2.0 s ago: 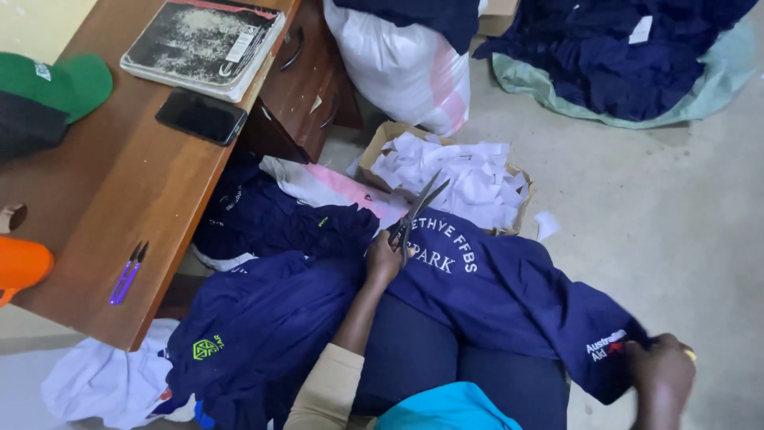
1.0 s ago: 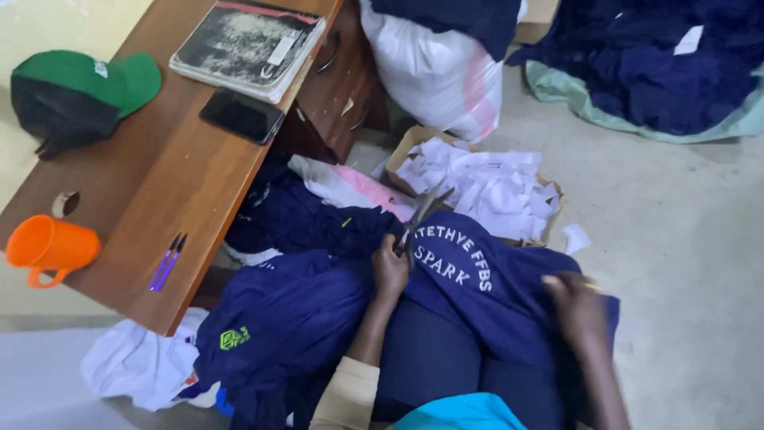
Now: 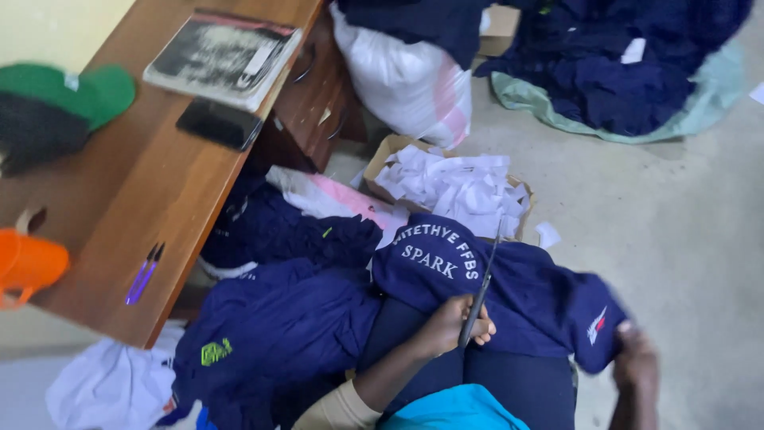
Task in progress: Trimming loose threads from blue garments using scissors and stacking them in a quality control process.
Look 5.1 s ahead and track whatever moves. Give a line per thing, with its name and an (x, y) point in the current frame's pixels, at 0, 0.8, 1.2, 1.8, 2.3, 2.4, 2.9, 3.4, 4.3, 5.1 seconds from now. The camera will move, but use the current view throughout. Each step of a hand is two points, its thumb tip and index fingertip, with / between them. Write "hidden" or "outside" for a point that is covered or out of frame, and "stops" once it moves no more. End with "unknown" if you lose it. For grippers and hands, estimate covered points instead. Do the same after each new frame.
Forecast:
large dark-handled scissors: (483, 287) (481, 273) (497, 289) (430, 251) (448, 253) (457, 269) (474, 282) (454, 262) (495, 375) (494, 348)
navy shirt with WITETHYE FFBS SPARK lettering: (495, 284) (481, 275) (480, 278) (487, 279) (480, 276) (473, 277) (458, 270) (464, 270) (478, 275) (460, 275)
white embroidery backing sheet: hidden (493, 324) (495, 352) (487, 334) (502, 317) (537, 297) (533, 287) (517, 306) (610, 289) (564, 309)
left hand: (497, 327)/(488, 324) (494, 317)/(488, 301) (498, 346)/(500, 327) (461, 295)/(458, 284) (463, 297)/(471, 288) (481, 307)/(470, 294) (509, 316)/(500, 293) (483, 304)/(468, 295) (465, 410)/(454, 399) (472, 396)/(460, 385)
right hand: (611, 328)/(608, 313) (511, 318)/(503, 306) (521, 325)/(521, 304) (520, 357)/(523, 366) (535, 335)/(538, 331) (566, 320)/(570, 317) (565, 309)/(561, 311) (554, 327)/(540, 338) (631, 311)/(600, 304) (553, 333)/(566, 322)

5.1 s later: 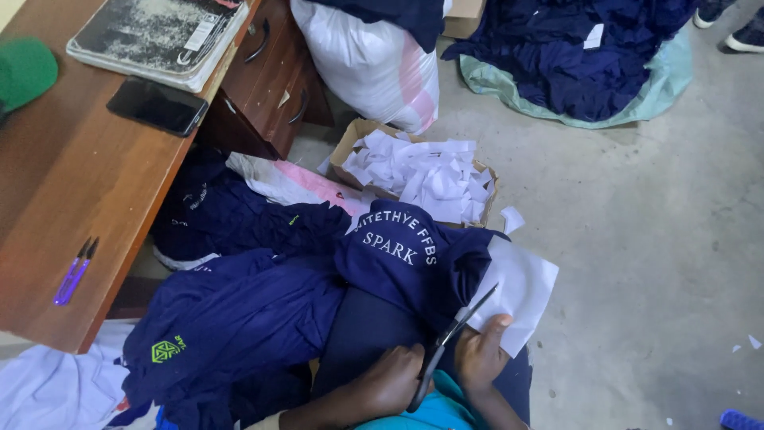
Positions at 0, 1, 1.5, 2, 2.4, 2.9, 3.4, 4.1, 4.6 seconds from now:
large dark-handled scissors: (451, 333) (421, 324) (404, 339) (424, 348) (434, 343) (438, 340) (441, 335) (441, 333) (416, 336)
white embroidery backing sheet: (516, 293) (489, 300) (533, 311) (531, 309) (532, 307) (517, 303) (513, 309) (507, 314) (513, 318)
left hand: (429, 381)/(418, 371) (391, 358)/(387, 346) (367, 366)/(368, 353) (393, 383)/(389, 369) (402, 379)/(401, 363) (414, 381)/(408, 367) (416, 373)/(407, 359) (409, 364)/(399, 356) (369, 356)/(375, 344)
right hand: (504, 316)/(518, 305) (487, 304)/(492, 280) (509, 304)/(513, 316) (519, 309)/(521, 322) (521, 308)/(524, 316) (504, 315)/(508, 301) (495, 321)/(502, 303) (493, 324)/(501, 318) (501, 313)/(505, 308)

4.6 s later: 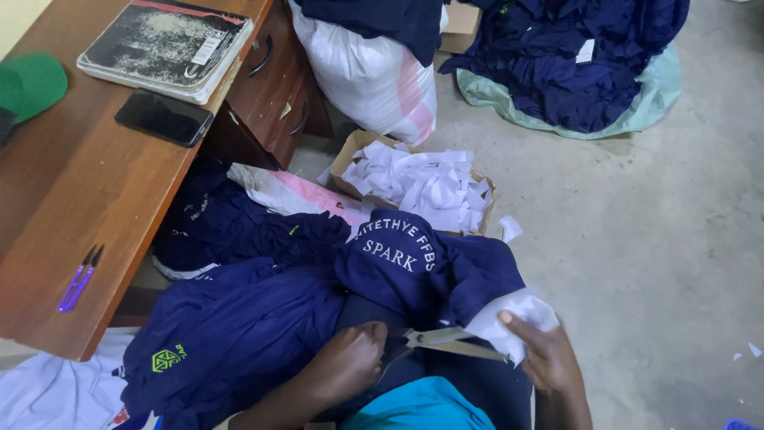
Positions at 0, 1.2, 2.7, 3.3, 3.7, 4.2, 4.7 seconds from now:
large dark-handled scissors: (418, 339) (438, 351) (417, 353) (400, 355) (405, 356) (402, 357) (414, 353)
white embroidery backing sheet: (513, 320) (511, 323) (500, 358) (512, 352) (509, 349) (482, 347) (475, 350)
left hand: (372, 360)/(377, 348) (410, 391)/(398, 378) (369, 362)/(378, 345) (360, 383)/(364, 365) (364, 382)/(367, 369) (364, 387)/(367, 373) (384, 378)/(375, 374)
right hand: (502, 315)/(505, 311) (501, 336)/(502, 342) (490, 349)/(485, 331) (498, 333)/(499, 334) (493, 337)/(499, 326) (469, 343)/(475, 320) (456, 343)/(463, 325)

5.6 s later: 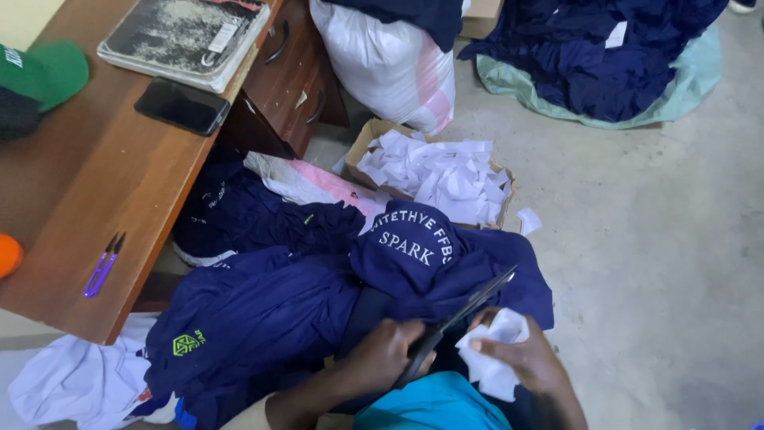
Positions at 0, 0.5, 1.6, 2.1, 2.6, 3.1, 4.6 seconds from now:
large dark-handled scissors: (444, 326) (416, 225) (267, 237) (90, 305) (79, 211) (69, 211) (69, 211)
navy shirt with WITETHYE FFBS SPARK lettering: (446, 263) (439, 259) (396, 239) (273, 335) (257, 319) stops
white embroidery backing sheet: (495, 350) (475, 200) hidden hidden hidden hidden hidden
purple thread snips: (103, 266) (103, 266) (103, 266) (103, 266) (103, 266) (111, 249) hidden
dark navy shirt with Australian Aid logo: hidden hidden hidden hidden (298, 201) (298, 201) (326, 196)
left hand: (431, 353)/(426, 351) (441, 252)/(441, 253) (323, 272)/(306, 257) (127, 326)/(96, 325) (82, 247)/(66, 251) (50, 259)/(57, 245) (333, 188)/(330, 191)
right hand: (473, 339)/(476, 328) (495, 175)/(493, 179) unknown

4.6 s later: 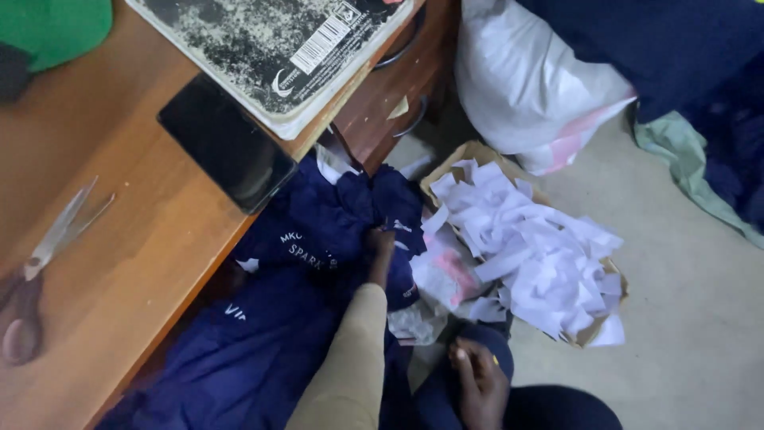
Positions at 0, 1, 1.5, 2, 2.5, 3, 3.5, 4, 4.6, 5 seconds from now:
dark navy shirt with Australian Aid logo: (384, 227) outside outside outside outside outside outside outside outside outside
left hand: (397, 228)/(393, 229) outside outside outside outside outside outside outside outside outside

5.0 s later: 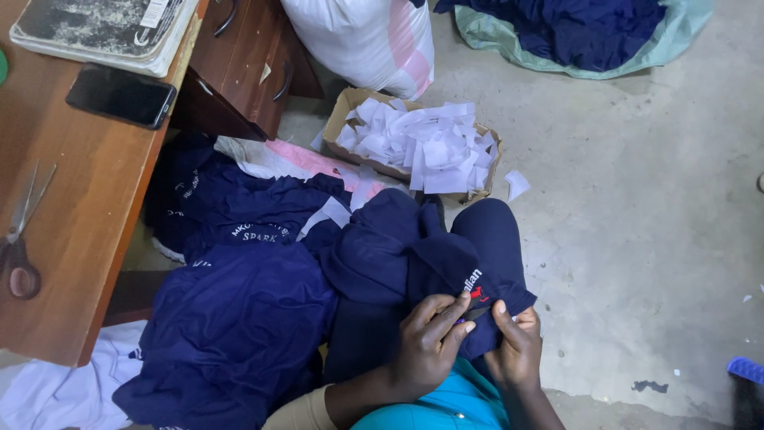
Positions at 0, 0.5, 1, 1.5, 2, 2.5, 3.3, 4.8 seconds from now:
purple thread snips: (470, 313) (469, 315) (467, 316) (467, 312) (464, 312) (453, 316) (458, 306) (466, 326)
left hand: (470, 320)/(468, 295) (468, 322)/(468, 296) (467, 322)/(466, 296) (461, 315)/(469, 295) (461, 317)/(465, 294) (465, 318)/(464, 292) (462, 312)/(462, 288) (460, 332)/(468, 313)
right hand: (497, 301)/(490, 280) (495, 302)/(487, 281) (496, 301)/(485, 284) (494, 305)/(487, 285) (498, 304)/(494, 281) (497, 306)/(490, 288) (500, 304)/(498, 278) (531, 293)/(524, 279)

